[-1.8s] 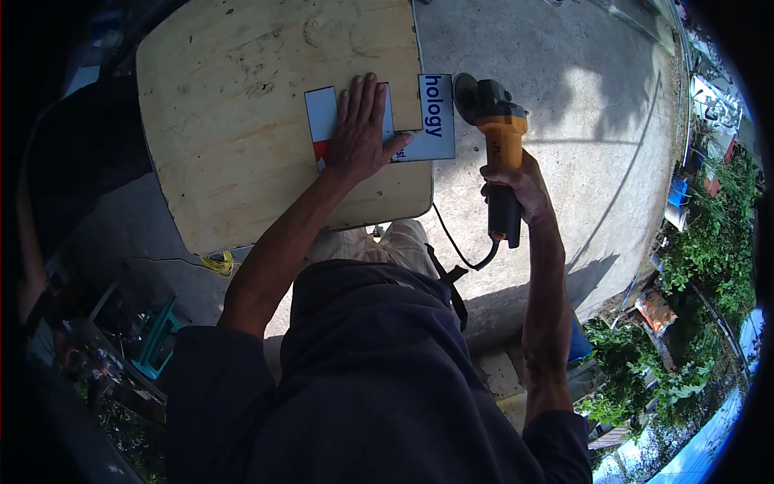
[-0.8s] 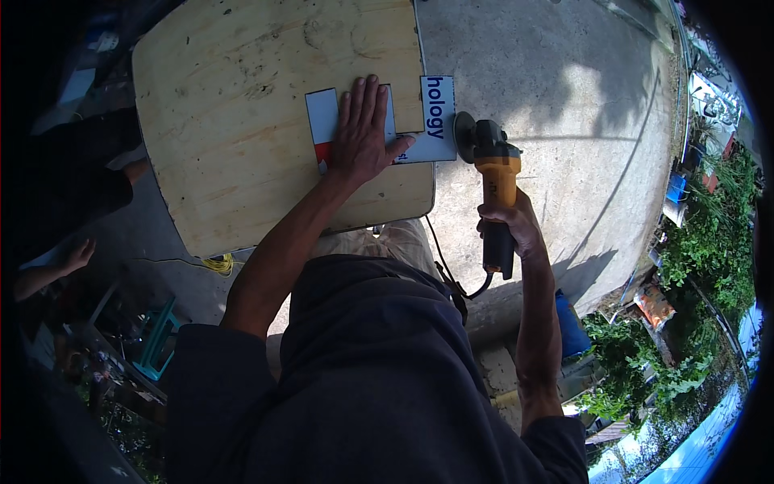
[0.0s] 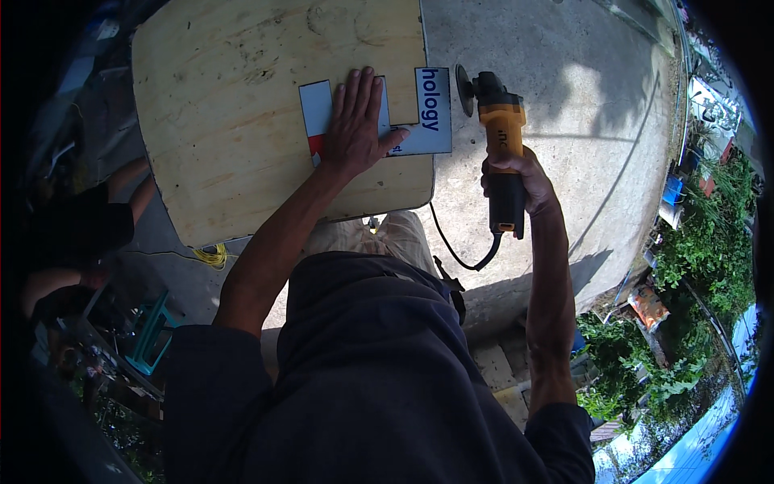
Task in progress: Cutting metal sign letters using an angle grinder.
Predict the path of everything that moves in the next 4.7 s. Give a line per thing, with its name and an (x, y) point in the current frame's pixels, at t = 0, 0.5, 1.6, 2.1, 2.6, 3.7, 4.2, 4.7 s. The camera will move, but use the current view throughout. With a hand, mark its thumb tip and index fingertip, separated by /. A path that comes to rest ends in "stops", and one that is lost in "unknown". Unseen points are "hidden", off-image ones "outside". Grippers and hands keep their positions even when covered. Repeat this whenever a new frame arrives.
orange and black angle grinder: (503, 143) (496, 152) (490, 223) (504, 150) (494, 148) (483, 217) (491, 221) (505, 142)
right hand: (495, 159)/(491, 153) (488, 169)/(484, 165) (481, 244)/(481, 233) (487, 168)/(493, 153) (475, 166)/(483, 147) (464, 234)/(473, 216) (475, 241)/(480, 223) (500, 158)/(492, 151)

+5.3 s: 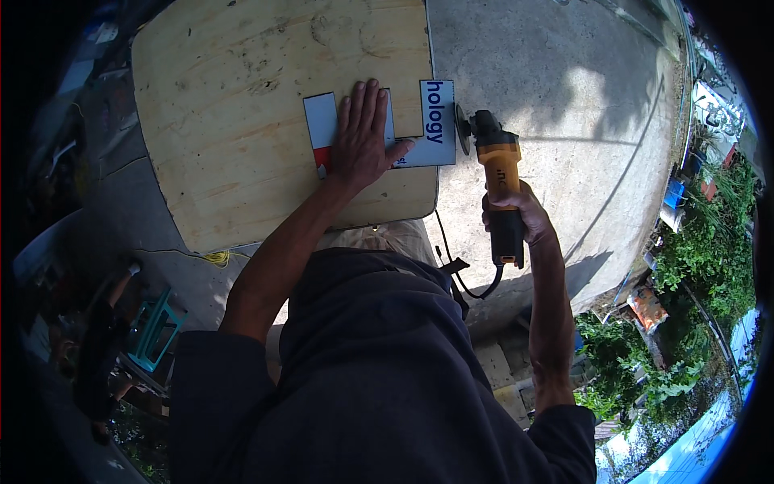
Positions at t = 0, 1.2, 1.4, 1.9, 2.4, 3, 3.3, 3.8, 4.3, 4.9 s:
orange and black angle grinder: (501, 177) (509, 241) (515, 242) (516, 255) (524, 259) (524, 250) (526, 253) (512, 238) (496, 224) (489, 248)
metal letter E with red and blue print: (380, 137) (380, 137) (378, 134) (375, 132) (373, 154) (372, 143) (396, 123) (405, 117) stops
right hand: (495, 198)/(489, 188) (499, 260)/(496, 252) (504, 260)/(501, 253) (506, 270)/(503, 260) (513, 271)/(509, 262) (514, 266)/(510, 255) (516, 267)/(513, 255) (500, 257)/(501, 243) (485, 245)/(484, 227) (478, 269)/(478, 253)

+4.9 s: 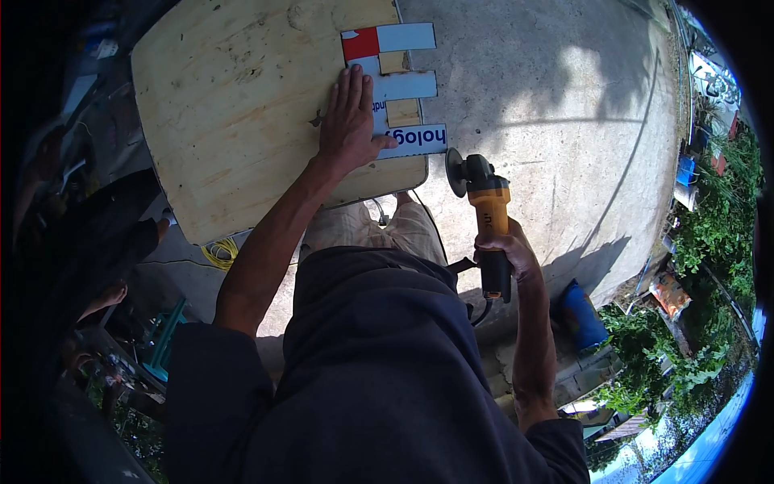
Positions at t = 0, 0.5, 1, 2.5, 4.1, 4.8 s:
orange and black angle grinder: (491, 218) (496, 192) (492, 206) (492, 219) (498, 224) (501, 140)
right hand: (482, 240)/(481, 226) (488, 213)/(486, 203) (485, 227)/(480, 214) (474, 241)/(481, 219) (476, 241)/(490, 224) (492, 158)/(492, 150)

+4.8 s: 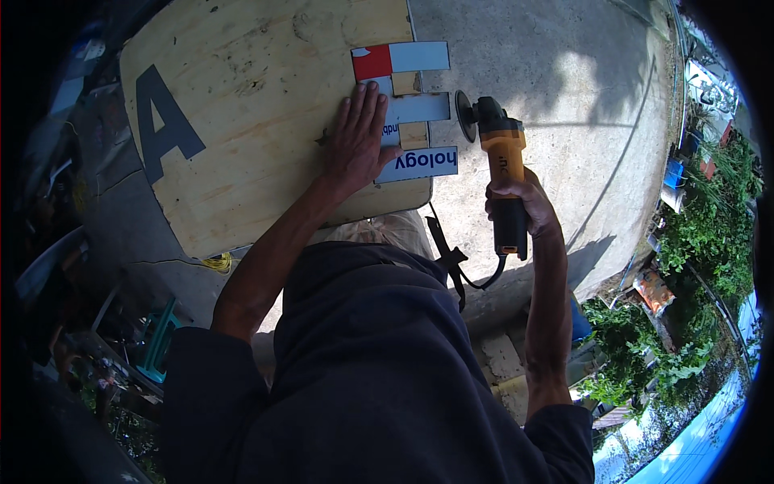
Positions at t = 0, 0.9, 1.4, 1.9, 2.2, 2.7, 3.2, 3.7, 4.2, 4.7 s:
right hand: (497, 185)/(495, 174) (504, 184)/(503, 173) (503, 194)/(501, 181) (501, 192)/(502, 174) (490, 179)/(496, 159) (484, 195)/(494, 174) (489, 193)/(497, 172) (485, 195)/(494, 174) (502, 187)/(499, 175) (502, 187)/(498, 177)

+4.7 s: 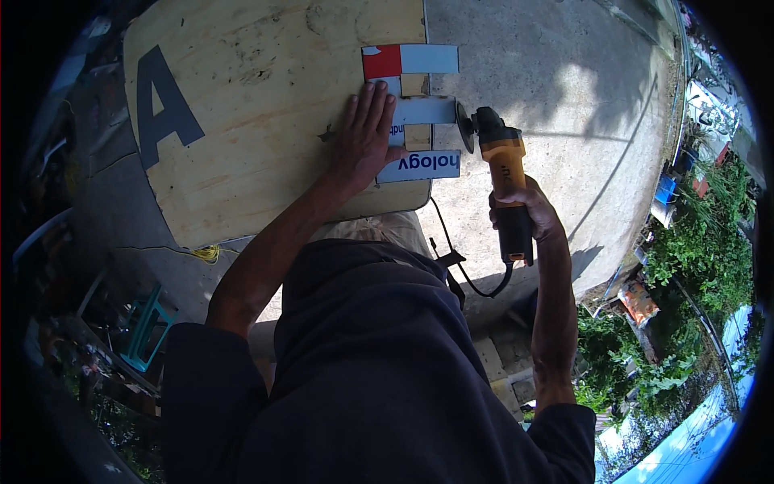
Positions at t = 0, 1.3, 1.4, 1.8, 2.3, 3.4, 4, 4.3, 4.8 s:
orange and black angle grinder: (507, 174) (503, 135) (503, 135) (500, 151) (508, 141) (510, 149) (500, 142) (500, 155) (511, 148)
left hand: (407, 155)/(393, 96) (385, 144)/(378, 82) (386, 146)/(380, 83) unknown
right hand: (501, 195)/(497, 184) (489, 151)/(492, 137) (488, 151)/(491, 137) (488, 169)/(490, 155) (500, 158)/(498, 153) (497, 169)/(498, 154) (482, 162)/(490, 144) (482, 175)/(491, 157) (497, 164)/(499, 153)

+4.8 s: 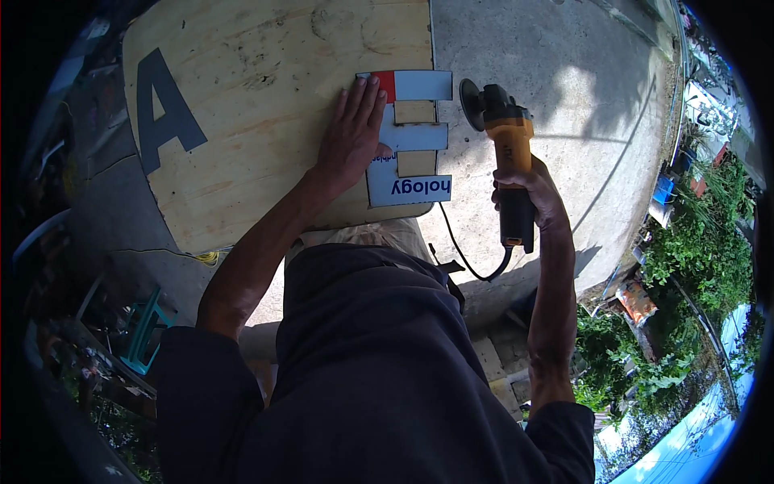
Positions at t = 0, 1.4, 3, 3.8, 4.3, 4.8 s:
orange and black angle grinder: (513, 156) (537, 208) (527, 240) (524, 246) (521, 252) (520, 259)
metal letter E with red and blue print: (405, 138) (401, 137) (393, 129) (393, 129) (387, 121) (376, 125)
right hand: (499, 173)/(501, 161) (528, 226)/(524, 215) (516, 250)/(511, 244) (513, 254)/(511, 245) (510, 261)/(507, 253) (510, 268)/(507, 262)

